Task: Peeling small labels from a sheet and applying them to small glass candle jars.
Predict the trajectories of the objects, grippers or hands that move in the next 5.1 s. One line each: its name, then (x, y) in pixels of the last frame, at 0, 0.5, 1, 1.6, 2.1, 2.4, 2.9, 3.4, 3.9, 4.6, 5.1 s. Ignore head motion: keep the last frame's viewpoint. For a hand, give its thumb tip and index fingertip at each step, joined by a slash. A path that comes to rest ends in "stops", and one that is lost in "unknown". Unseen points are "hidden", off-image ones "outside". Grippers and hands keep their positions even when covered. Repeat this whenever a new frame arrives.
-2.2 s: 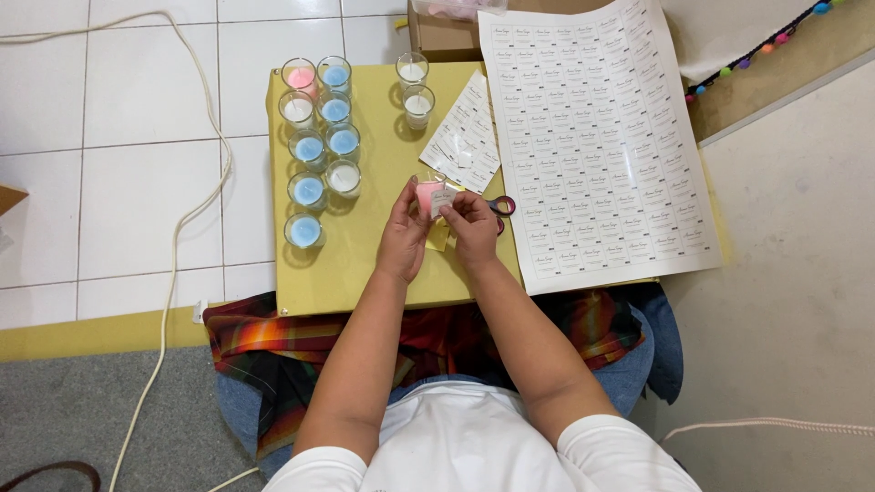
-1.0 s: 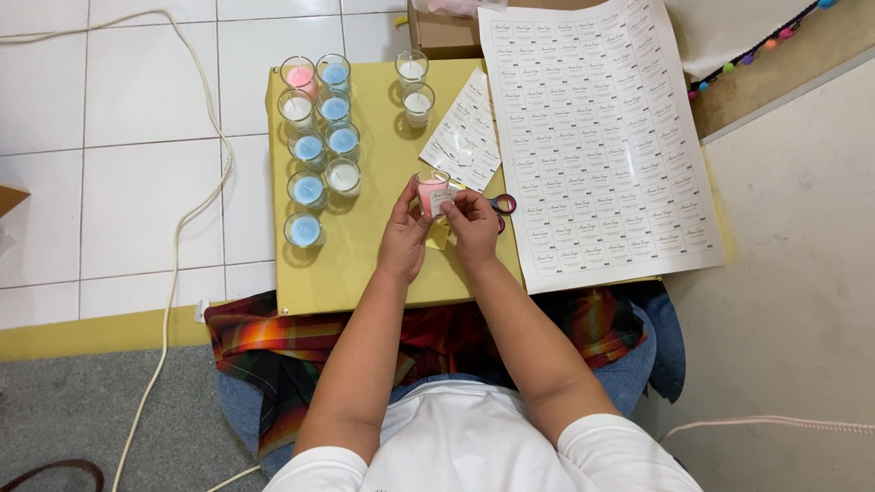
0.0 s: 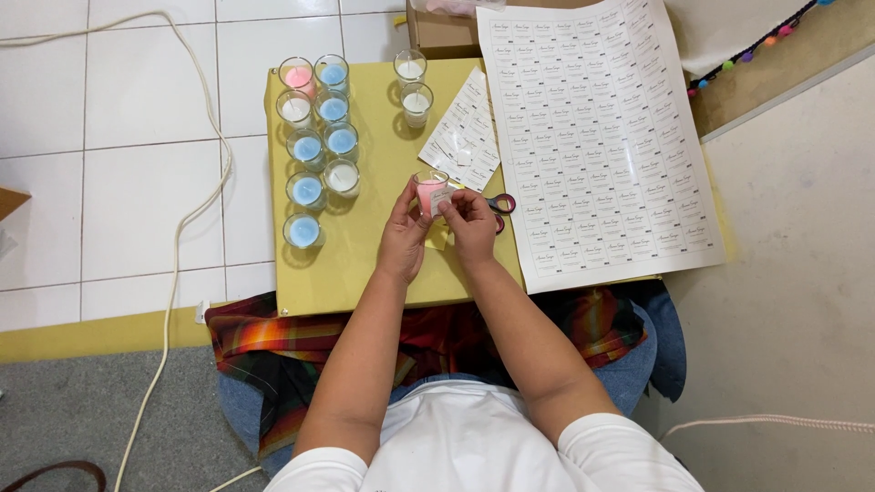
left hand: (433, 214)/(413, 179) (425, 211)/(412, 180) (422, 213)/(418, 182) (433, 213)/(418, 181) (428, 209)/(418, 181) (428, 208)/(418, 180) (434, 212)/(421, 182) (440, 214)/(426, 183) (435, 216)/(427, 186) (416, 204)/(422, 186) (441, 221)/(425, 191)
right hand: (437, 202)/(451, 194) (464, 197)/(471, 183) (458, 199)/(467, 174) (449, 198)/(453, 207) (449, 199)/(453, 207) (447, 199)/(455, 205) (435, 210)/(461, 179) (441, 204)/(462, 179) (463, 197)/(463, 183) (428, 219)/(457, 180) (435, 214)/(447, 181)

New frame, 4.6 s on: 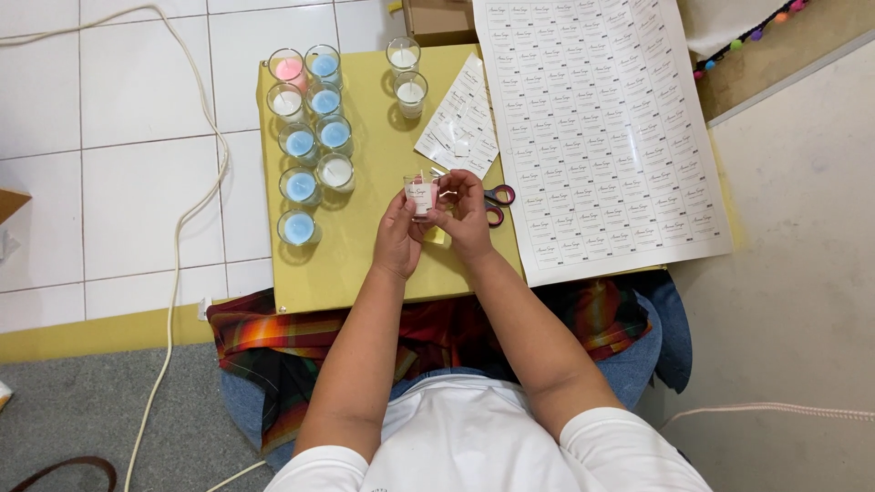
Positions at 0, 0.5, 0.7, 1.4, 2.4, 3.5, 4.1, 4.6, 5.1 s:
pink candle in glass jar: (421, 195) (434, 202) (429, 205) (441, 206) (429, 199) (425, 205) (430, 207) (431, 204) (427, 201)
small white printed label: (418, 197) (433, 211) (435, 210) (442, 207) (429, 199) (424, 216) (430, 214) (431, 208) (427, 203)
left hand: (412, 198)/(417, 179) (437, 215)/(420, 185) (426, 208)/(416, 187) (433, 213)/(427, 185) (424, 209)/(420, 185) (423, 208)/(418, 186) (404, 198)/(417, 191) stops
right hand: (423, 214)/(453, 172) (431, 208)/(442, 173) (425, 216)/(438, 179) (450, 195)/(452, 170) (429, 211)/(445, 168) (443, 199)/(445, 178) (445, 197)/(443, 178) (455, 193)/(441, 175) (439, 203)/(439, 173)

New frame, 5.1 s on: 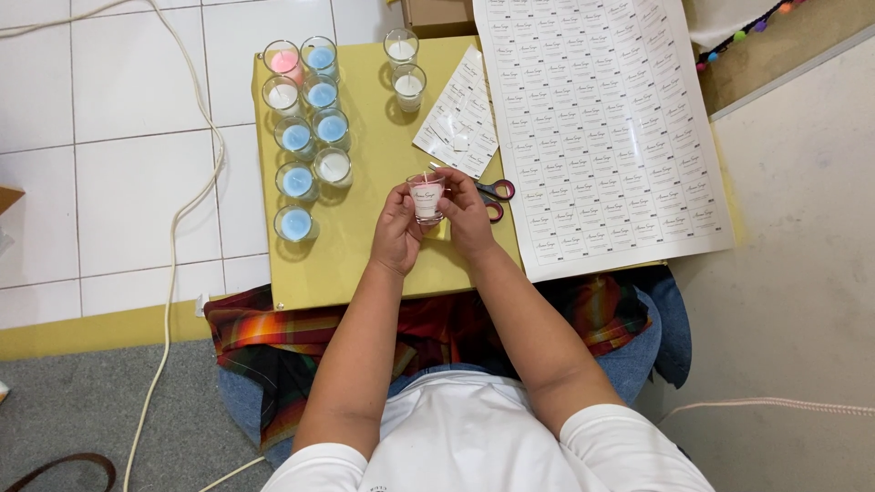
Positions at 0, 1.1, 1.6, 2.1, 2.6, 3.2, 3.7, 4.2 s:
pink candle in glass jar: (427, 197) (435, 205) (416, 191) (414, 192) (416, 192) (405, 196) (405, 196) (424, 187)
small white printed label: (427, 200) (435, 208) (417, 192) (417, 192) (417, 193) (405, 200) (404, 199) (424, 190)
left hand: (408, 195)/(416, 185) (422, 201)/(421, 182) (405, 195)/(403, 172) (406, 195)/(396, 177) (405, 193)/(401, 173) (393, 188)/(409, 170) (388, 190)/(403, 173) (414, 200)/(408, 172)
right hand: (439, 199)/(439, 169) (452, 190)/(443, 173) (412, 220)/(432, 169) (403, 229)/(408, 186) (407, 226)/(425, 180) (399, 231)/(408, 182) (398, 231)/(413, 180) (408, 221)/(442, 165)

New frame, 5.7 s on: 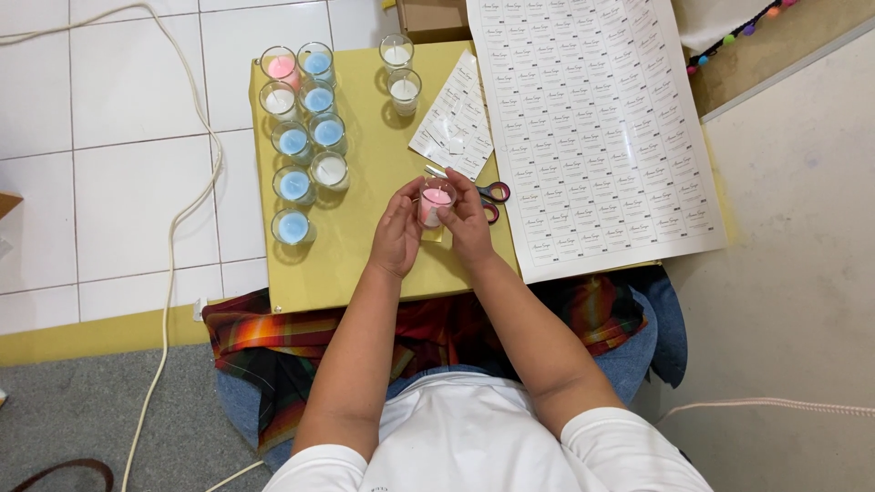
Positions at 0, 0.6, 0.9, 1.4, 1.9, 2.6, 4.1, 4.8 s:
small white printed label: (428, 212) hidden hidden hidden (426, 193) (426, 193) hidden (424, 209)
left hand: (406, 197)/(420, 178) (433, 209)/(432, 188) (447, 222)/(436, 191) (448, 220)/(438, 190) (411, 199)/(414, 178) (410, 200)/(414, 180) (446, 221)/(429, 182) (405, 196)/(422, 183)

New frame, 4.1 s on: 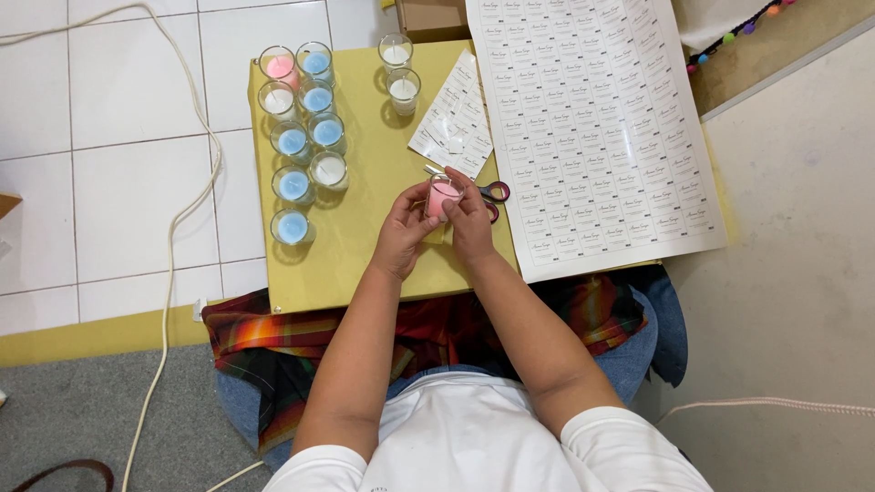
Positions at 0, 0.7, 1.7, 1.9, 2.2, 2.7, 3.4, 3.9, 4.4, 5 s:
pink candle in glass jar: (442, 200) (425, 200) (432, 200) (426, 198) (432, 195) (436, 196) (436, 197) (445, 199) (438, 194) (427, 186)
small white printed label: hidden (422, 209) (420, 204) (417, 199) (431, 196) (441, 199) hidden hidden hidden (426, 192)
left hand: (445, 221)/(428, 183) (404, 196)/(421, 183) (430, 212)/(417, 189) (430, 209)/(412, 186) (413, 203)/(416, 189) (435, 218)/(421, 183) (435, 214)/(424, 182) (445, 220)/(434, 188) (423, 204)/(416, 186) (407, 196)/(410, 181)
right hand: (444, 200)/(448, 168) (443, 202)/(440, 175) (435, 209)/(440, 178) (441, 199)/(444, 172) (455, 189)/(446, 168) (462, 191)/(448, 167) (443, 199)/(447, 168) (444, 206)/(453, 166) (435, 208)/(453, 169) (417, 210)/(436, 169)

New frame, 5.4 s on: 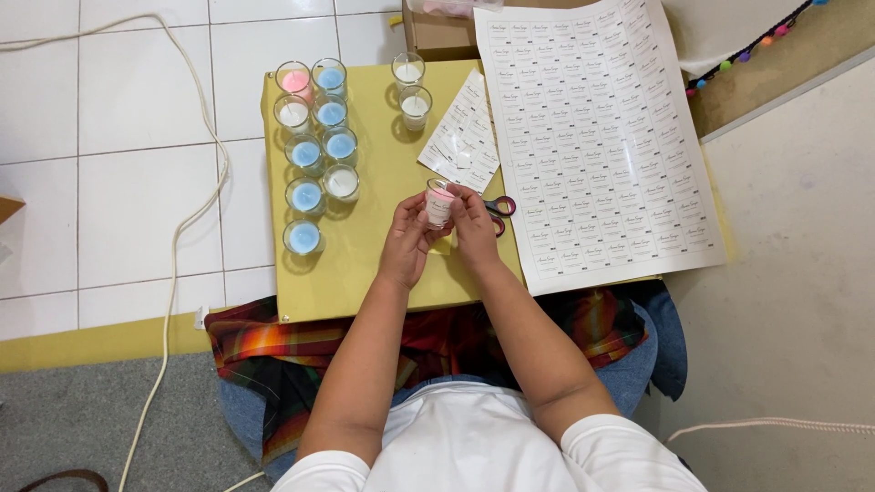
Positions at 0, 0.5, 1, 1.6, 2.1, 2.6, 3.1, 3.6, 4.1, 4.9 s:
pink candle in glass jar: (439, 204) (428, 208) (416, 202) (427, 198) (430, 182) (420, 145) (416, 143) stops
small white printed label: (437, 209) (426, 208) (415, 202) (429, 208) hidden hidden hidden hidden hidden hidden
small cut sheet of labels: (462, 135) (462, 135) (470, 137) (477, 148) stops
left hand: (423, 211)/(424, 196) (419, 214)/(418, 199) (409, 211)/(406, 196) (427, 217)/(409, 184) (422, 211)/(413, 171) (415, 188)/(406, 138) (413, 187)/(401, 136) (413, 185)/(399, 135) (405, 185)/(387, 143) (399, 234)/(406, 216)
right hand: (456, 198)/(451, 184) (444, 182)/(440, 178) (439, 196)/(458, 184) (417, 218)/(433, 190) (419, 198)/(433, 175) (415, 159)/(435, 134) (415, 157)/(432, 130) (413, 157)/(432, 128) (417, 160)/(440, 124) (413, 239)/(409, 215)

